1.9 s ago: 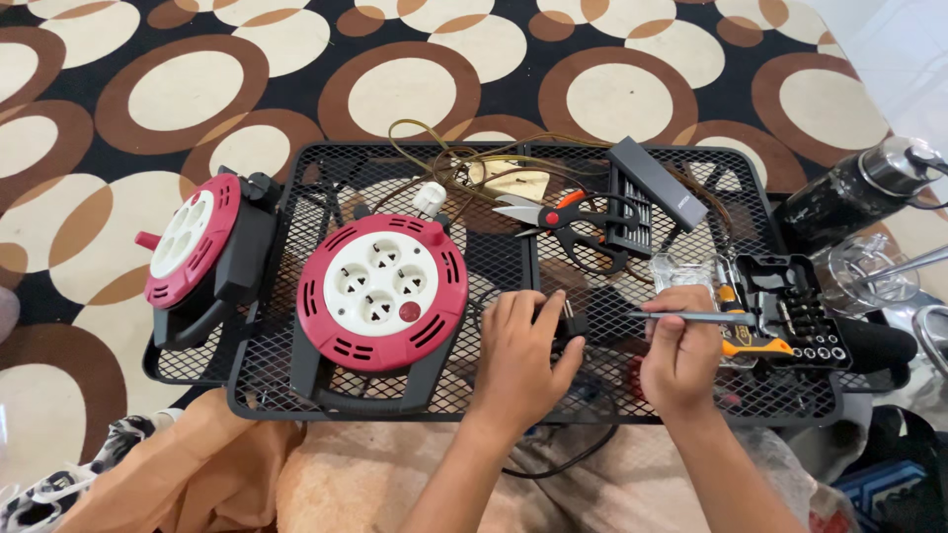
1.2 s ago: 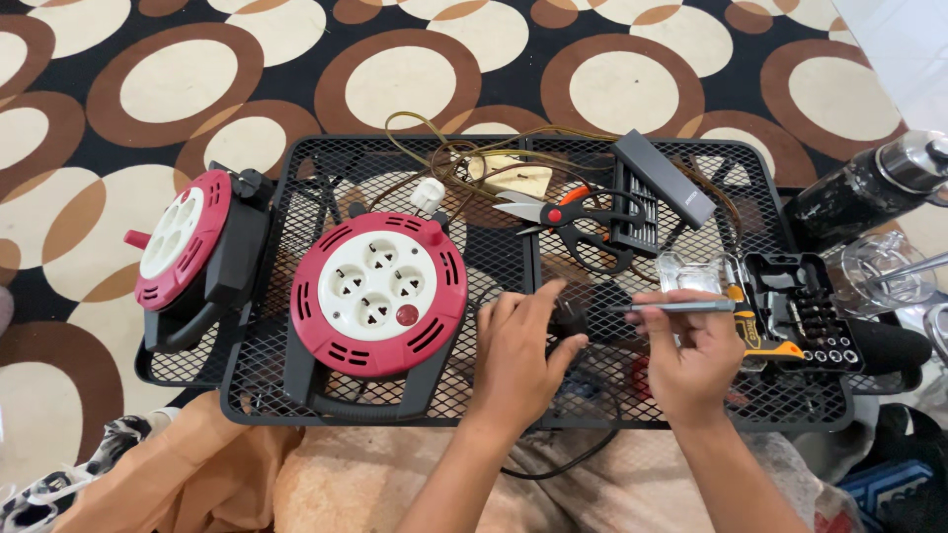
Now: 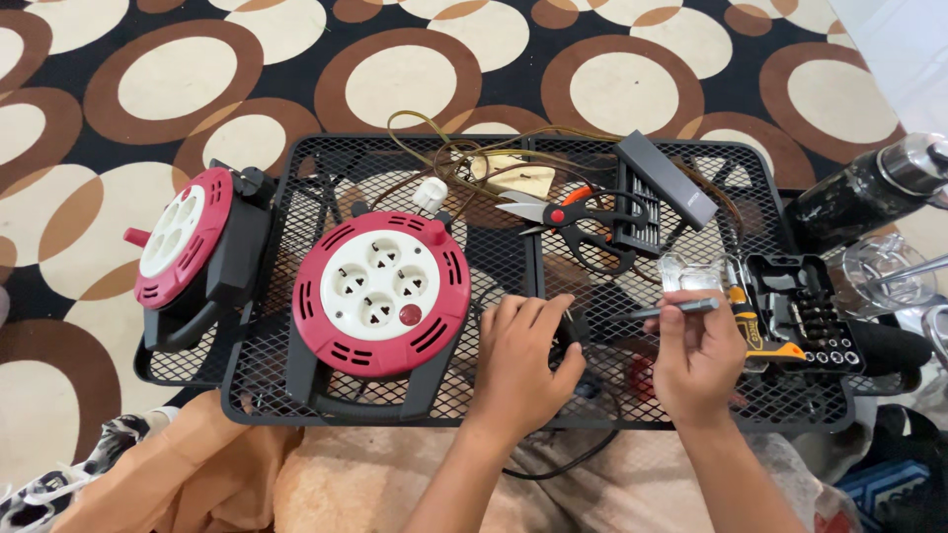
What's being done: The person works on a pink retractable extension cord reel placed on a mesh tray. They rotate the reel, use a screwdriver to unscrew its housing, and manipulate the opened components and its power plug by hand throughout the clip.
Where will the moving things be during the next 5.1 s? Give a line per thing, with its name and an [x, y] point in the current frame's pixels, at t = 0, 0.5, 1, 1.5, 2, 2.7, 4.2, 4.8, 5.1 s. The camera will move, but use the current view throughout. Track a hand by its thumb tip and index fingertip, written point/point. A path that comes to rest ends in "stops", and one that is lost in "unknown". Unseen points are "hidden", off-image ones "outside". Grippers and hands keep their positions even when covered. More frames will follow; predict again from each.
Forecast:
gray precision screwdriver: [670, 309] [671, 309] [713, 297] [772, 299] [743, 305] [697, 316] [615, 323] [622, 315] [627, 314]
black power plug with cord: [567, 324] [566, 326] [600, 317] [643, 312] [631, 316] [611, 326] [574, 335] stops
left hand: [577, 348]/[566, 296] [562, 344]/[570, 300] [605, 344]/[593, 288] [650, 339]/[652, 292] [641, 341]/[643, 294] [625, 355]/[625, 304] [590, 354]/[585, 303] [577, 351]/[597, 302] [602, 355]/[597, 320]
right hand: [669, 305]/[669, 298] [675, 306]/[687, 289] [728, 295]/[752, 276] [790, 299]/[817, 296] [762, 298]/[783, 287] [707, 316]/[733, 296] [603, 320]/[616, 317] [603, 315]/[605, 311] [613, 312]/[611, 314]

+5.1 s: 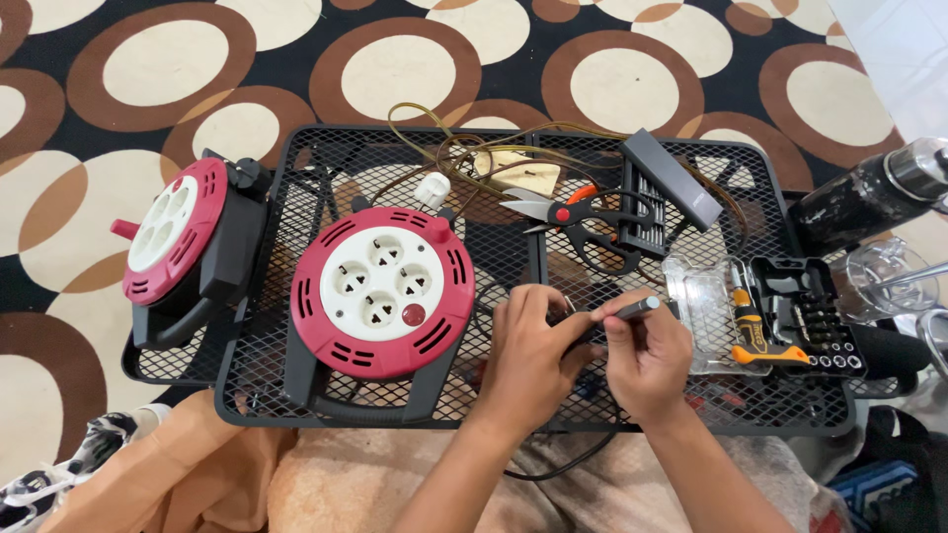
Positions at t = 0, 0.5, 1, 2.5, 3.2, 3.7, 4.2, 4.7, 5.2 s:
gray precision screwdriver: [624, 312] [626, 332] [607, 343] [645, 297] [633, 305] [662, 308] [594, 301] [594, 303] [615, 289]
black power plug with cord: [572, 327] [568, 324] [555, 324] [587, 304] [583, 306] [580, 311] [554, 324] [547, 326] [564, 318]
left hand: [598, 353]/[594, 318] [590, 341]/[590, 331] [576, 343]/[580, 330] [594, 324]/[607, 306] [589, 333]/[606, 306] [592, 329]/[596, 299] [569, 339]/[568, 305] [560, 345]/[563, 309] [573, 339]/[573, 301]
right hand: [609, 310]/[607, 312] [602, 324]/[629, 319] [615, 353]/[616, 327] [677, 282]/[657, 295] [657, 298]/[647, 296] [644, 303]/[641, 300] [574, 308]/[595, 298] [585, 310]/[579, 299] [608, 303]/[658, 263]

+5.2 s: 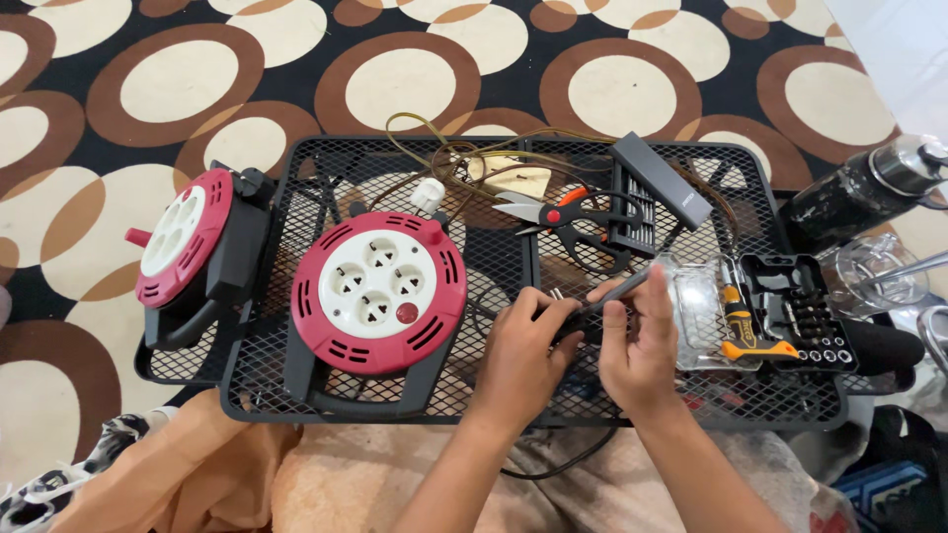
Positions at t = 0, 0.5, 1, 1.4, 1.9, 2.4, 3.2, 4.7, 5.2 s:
gray precision screwdriver: [616, 292] [632, 301] [610, 300] [615, 308] [610, 303] [627, 301] [623, 318] [697, 285] [709, 287]
black power plug with cord: [566, 321] [579, 320] [563, 323] [556, 325] [562, 323] [574, 316] [570, 318] [616, 299] [617, 300]
left hand: [576, 342]/[574, 304] [590, 337]/[588, 304] [574, 343]/[575, 309] [568, 342]/[569, 310] [575, 342]/[575, 308] [598, 327]/[596, 309] [596, 326]/[600, 312] [634, 324]/[631, 282] [632, 325]/[632, 284]
right hand: [610, 306]/[659, 265] [608, 319]/[682, 285] [604, 314]/[648, 275] [590, 315]/[650, 289] [597, 316]/[643, 278] [615, 312]/[661, 281] [623, 329]/[649, 301] [680, 285]/[678, 281] [695, 289]/[682, 293]

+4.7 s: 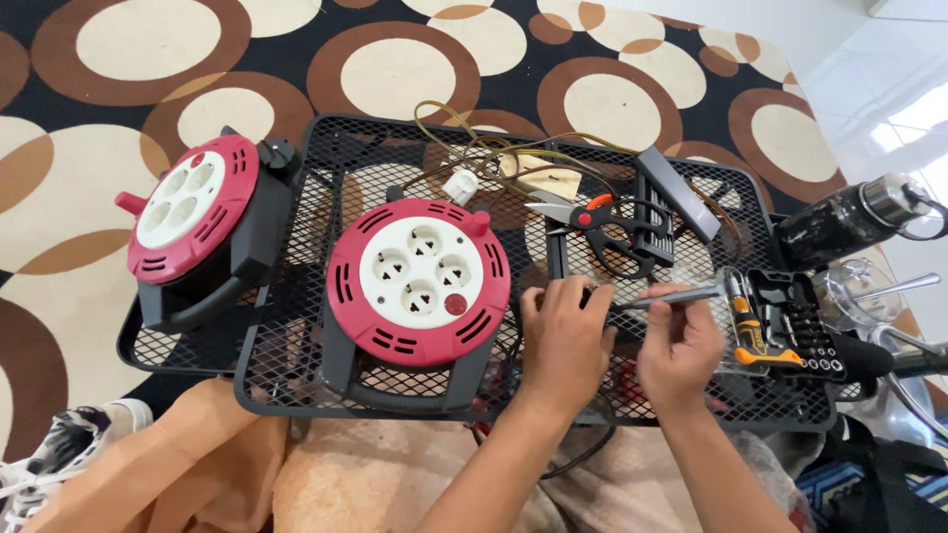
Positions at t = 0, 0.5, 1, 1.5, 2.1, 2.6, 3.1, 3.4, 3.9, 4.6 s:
gray precision screwdriver: [671, 298] [682, 300] [663, 308] [630, 309] [640, 318] [672, 298] [691, 298] [653, 306] [604, 312] [636, 313]
black power plug with cord: [597, 306] [598, 308] [576, 307] [553, 312] [559, 311] [590, 304] [606, 301] [586, 303] [539, 310] [557, 310]
left hand: [611, 332]/[612, 291] [610, 332]/[613, 293] [597, 327]/[596, 304] [572, 329]/[572, 315] [578, 332]/[584, 311] [608, 323]/[611, 309] [622, 321]/[626, 312] [602, 322]/[608, 305] [561, 329]/[562, 307] [578, 329]/[579, 307]
right hand: [656, 297]/[653, 293] [669, 301]/[657, 304] [630, 303]/[629, 287] [615, 315]/[609, 306] [624, 315]/[620, 290] [663, 306]/[724, 275] [669, 302]/[749, 275] [640, 311]/[693, 286] [583, 312]/[637, 291] [621, 312]/[671, 294]

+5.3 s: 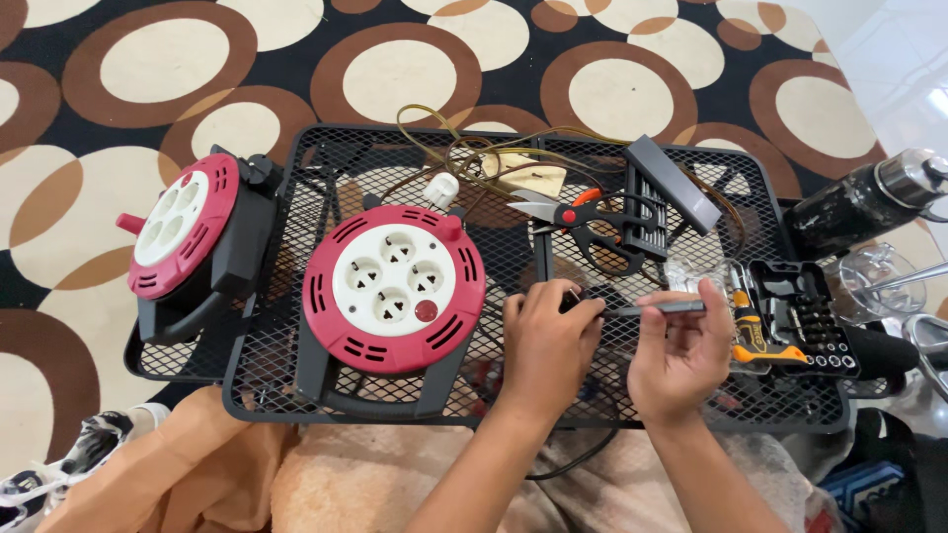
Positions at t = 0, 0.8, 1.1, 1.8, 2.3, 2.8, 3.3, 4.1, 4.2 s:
gray precision screwdriver: [659, 308] [605, 318] [614, 322] [633, 294] [672, 287] [662, 285] [659, 296] [640, 282] [640, 282]
black power plug with cord: [575, 305] [554, 314] [548, 314] [564, 312] [578, 303] [574, 305] [562, 308] [559, 308] hidden
left hand: [599, 325]/[601, 302] [556, 334]/[557, 313] [549, 334]/[548, 313] [571, 325]/[571, 305] [595, 323]/[599, 300] [592, 325]/[597, 304] [568, 332]/[575, 308] [547, 331]/[553, 329] [553, 327]/[554, 328]
right hand: [648, 310]/[703, 280] [596, 324]/[647, 313] [598, 316]/[644, 300] [631, 297]/[656, 263] [650, 292]/[679, 285] [653, 296]/[674, 265] [642, 303]/[672, 276] [622, 293]/[648, 269] [623, 292]/[648, 268]

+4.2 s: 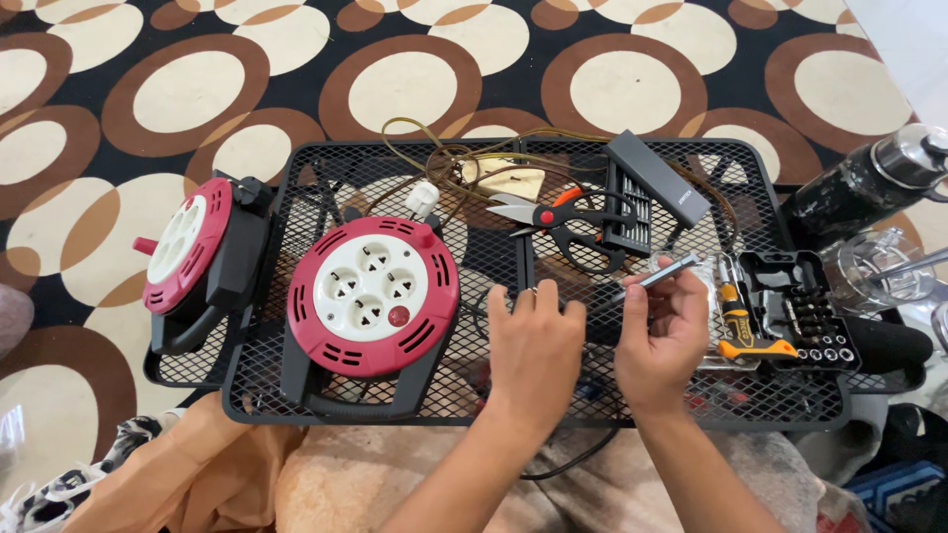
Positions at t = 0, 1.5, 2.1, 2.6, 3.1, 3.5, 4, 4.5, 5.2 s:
gray precision screwdriver: [653, 277] [726, 349] [722, 345] [718, 331] [707, 326] [738, 327] [764, 326] [773, 326] [791, 321]
black power plug with cord: hidden [548, 316] [548, 316] [548, 316] [577, 317] [593, 317] [601, 324] stops
left hand: [564, 326]/[566, 327] [665, 361]/[667, 360] [654, 370]/[663, 343] [571, 339]/[550, 282] [620, 348]/[601, 291] [642, 355]/[638, 300] [669, 369]/[662, 312] [683, 376]/[671, 314] [647, 368]/[666, 313]
right hand: [635, 288]/[661, 263] [717, 348]/[727, 348] [714, 344]/[723, 343] [701, 324]/[712, 315] [699, 329]/[706, 309] [730, 331]/[734, 308] [752, 330]/[762, 312] [762, 330]/[771, 311] [777, 322]/[792, 304]

